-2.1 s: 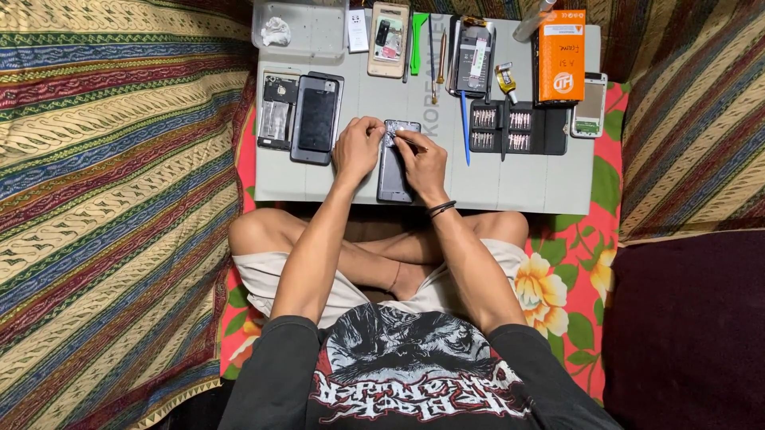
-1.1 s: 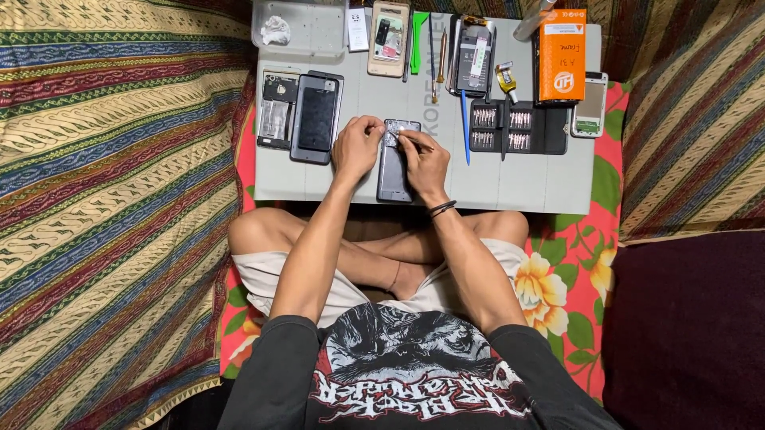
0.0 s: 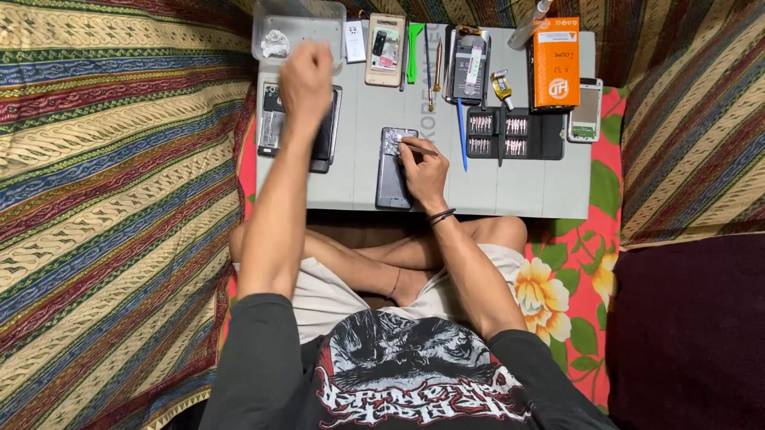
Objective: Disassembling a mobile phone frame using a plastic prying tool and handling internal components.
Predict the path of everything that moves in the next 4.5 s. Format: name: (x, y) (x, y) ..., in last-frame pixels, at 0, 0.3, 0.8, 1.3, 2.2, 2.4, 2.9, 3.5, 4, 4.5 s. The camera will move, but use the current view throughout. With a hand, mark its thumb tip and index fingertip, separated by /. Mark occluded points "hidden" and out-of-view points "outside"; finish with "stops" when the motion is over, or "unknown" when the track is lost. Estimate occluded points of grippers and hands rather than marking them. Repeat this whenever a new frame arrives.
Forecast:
metal tweezers: (416, 148) (418, 146) (437, 143) (440, 144) (437, 144) (437, 146) (438, 137) (433, 148) stops
left hand: (323, 44)/(323, 68) (303, 21)/outside (357, 104)/(359, 94) (387, 147)/(385, 127) (390, 152)/(389, 140) stops
right hand: (402, 146)/(403, 141) (403, 145)/(405, 138) (417, 137)/(418, 131) (422, 135)/(423, 133) (420, 138)/(419, 135) (422, 137)/(421, 134) (427, 131)/(426, 129) (417, 140)/(416, 144) stops

